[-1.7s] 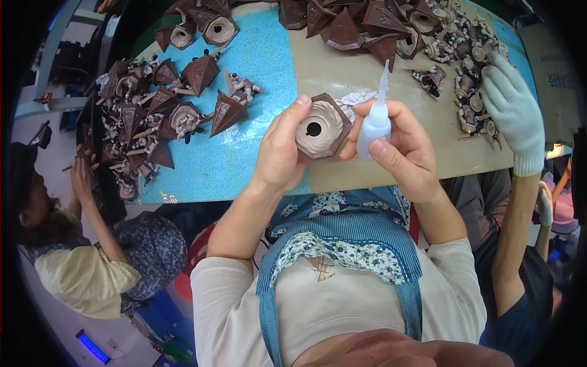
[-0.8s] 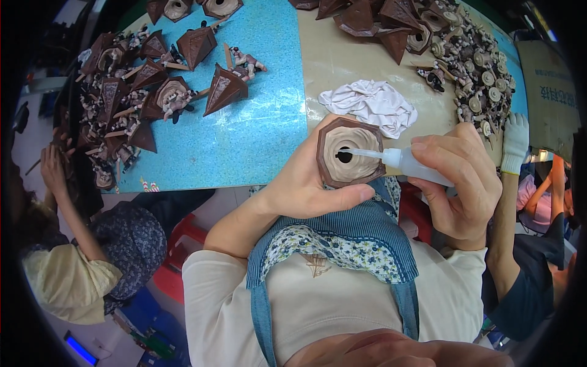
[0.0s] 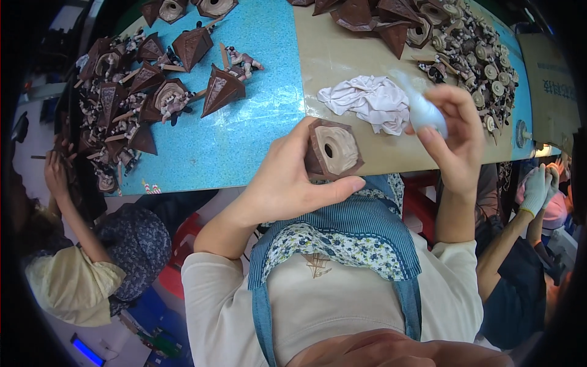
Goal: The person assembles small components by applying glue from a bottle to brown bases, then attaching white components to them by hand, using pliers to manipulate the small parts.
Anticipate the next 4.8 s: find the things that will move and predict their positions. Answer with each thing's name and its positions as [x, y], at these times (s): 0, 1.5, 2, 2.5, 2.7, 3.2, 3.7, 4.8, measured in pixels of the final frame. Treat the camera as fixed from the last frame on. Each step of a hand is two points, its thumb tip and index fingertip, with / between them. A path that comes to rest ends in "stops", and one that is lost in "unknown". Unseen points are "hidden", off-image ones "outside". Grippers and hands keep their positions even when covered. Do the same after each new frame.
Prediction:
brown hexagonal cone base: [333, 150] [447, 167] [416, 151] [412, 157] [407, 159] [415, 164] [420, 161] [419, 187]
small plastic glue bottle: [425, 113] [355, 63] stops
pile of small figurines: [477, 69] [446, 64] [435, 65] [439, 69] stops
left hand: [357, 185]/[340, 130] [442, 194]/[448, 144] [419, 182]/[414, 124] [413, 191]/[412, 132] [411, 195]/[410, 134] [414, 199]/[419, 137] [423, 195]/[426, 131] [419, 223]/[422, 152]
right hand: [419, 129]/[426, 95] [489, 63]/[491, 63] [473, 71]/[481, 72] [499, 45]/[517, 50] [483, 18]/[499, 19] [455, 2]/outside outside [444, 150]/[459, 143]

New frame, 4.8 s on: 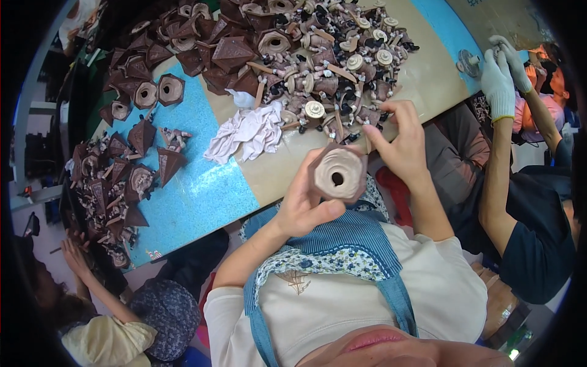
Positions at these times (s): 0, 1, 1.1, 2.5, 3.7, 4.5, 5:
brown hexagonal cone base: [338, 174] [237, 178] [236, 179] [189, 167] [287, 181] [286, 184] [235, 191]
small figurine with round white foot: hidden [381, 126] [379, 126] [312, 130] [298, 179] [285, 175] [255, 177]
left hand: [342, 208]/[336, 142] [277, 190]/[223, 157] [274, 189]/[220, 158] [229, 187]/[180, 145] [316, 210]/[293, 150] [312, 216]/[301, 153] [250, 214]/[237, 157]
right hand: [373, 127]/[385, 111] [370, 135]/[384, 111] [371, 134]/[384, 109] [322, 150]/[315, 113] [314, 182]/[292, 171] [299, 189]/[273, 171] [287, 121]/[252, 108]

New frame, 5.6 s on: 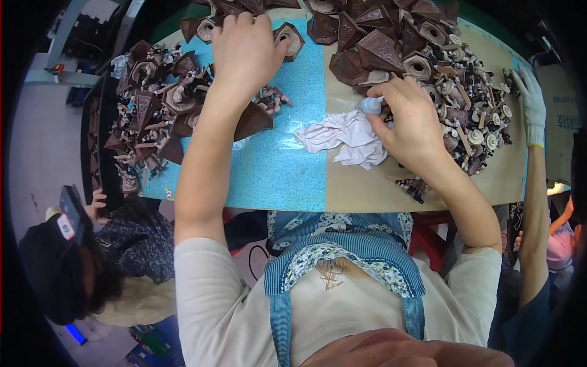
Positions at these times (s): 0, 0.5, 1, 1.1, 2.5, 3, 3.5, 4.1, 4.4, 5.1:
brown hexagonal cone base: [247, 142] [182, 104] [182, 104] [182, 104] hidden hidden hidden hidden hidden hidden
small plastic glue bottle: [371, 106] [444, 149] [423, 217] [421, 218] [468, 180] [465, 190] stops
small figurine with round white foot: [260, 136] [185, 97] [185, 97] [185, 97] hidden hidden hidden hidden hidden hidden
brown hexagonal cone base: [287, 41] [345, 153] [364, 192] [365, 195] [366, 196] [366, 195] [344, 193] [345, 201] [372, 195] [351, 201]
small figurine with round white foot: hidden hidden hidden hidden [424, 190] [424, 190] [423, 197] [423, 207] [430, 217] [408, 216]
left hand: [274, 40]/[263, 26] [344, 135]/[331, 116] [384, 231]/[376, 169] [385, 233]/[378, 174] [364, 213]/[358, 157] [373, 201]/[356, 176] [374, 184]/[323, 192] [401, 194]/[316, 196] [388, 232]/[365, 161] [385, 222]/[375, 191]
right hand: [377, 117]/[378, 98] [438, 152]/[433, 119] [418, 223]/[428, 199] [415, 223]/[425, 203] [459, 183]/[475, 178] [447, 212]/[474, 212] [405, 195]/[425, 186] [407, 209]/[434, 187] [412, 227]/[430, 191] [390, 223]/[402, 193]

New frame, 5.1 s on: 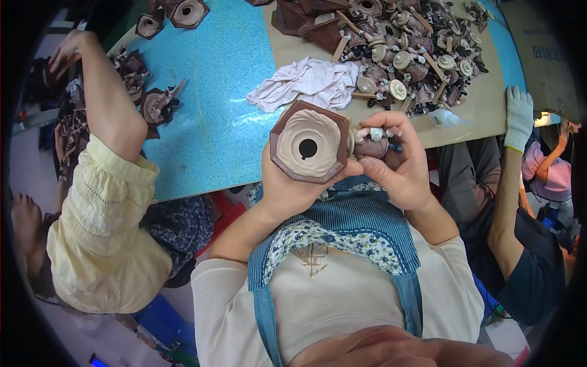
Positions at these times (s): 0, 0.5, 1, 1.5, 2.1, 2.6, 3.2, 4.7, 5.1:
small plastic glue bottle: [445, 117] [445, 117] [445, 117] [445, 117] [445, 117] [445, 117] [445, 117] [395, 153] [390, 151]
brown hexagonal cone base: [309, 144] [313, 140] [348, 155] [353, 167] [347, 157] [188, 93] hidden hidden hidden
small figurine with round white foot: [371, 142] [380, 141] [391, 164] [349, 182] [352, 158] [215, 73] hidden hidden hidden
brown hexagonal cone base: [324, 35] [324, 35] [324, 35] [324, 35] [324, 35] [324, 35] [316, 38] [325, 137] [313, 132]
left hand: [354, 162]/[334, 128] [365, 158]/[343, 131] [367, 192]/[355, 125] [366, 194]/[359, 131] [356, 196]/[363, 140] [210, 108]/[183, 68] [302, 35]/[298, 29] [349, 171]/[326, 106] unknown
right hand: [360, 162]/[365, 125] [367, 154]/[374, 126] [387, 166]/[391, 142] [373, 187]/[362, 170] [372, 157]/[349, 126] [410, 124]/[408, 101] [445, 147]/[481, 140] [397, 166]/[395, 138] [398, 162]/[390, 137]

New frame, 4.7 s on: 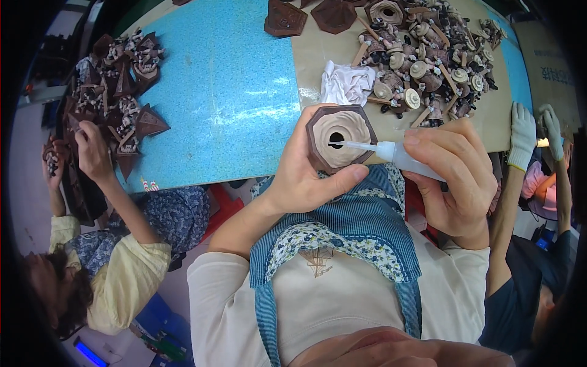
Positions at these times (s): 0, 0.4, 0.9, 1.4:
small plastic glue bottle: [411, 159] [406, 156] [405, 156] [475, 143]
brown hexagonal cone base: [340, 139] [330, 132] [315, 124] [300, 116]
right hand: [412, 172]/[414, 142] [413, 168]/[409, 141] [411, 171]/[409, 141] [463, 148]/[477, 132]

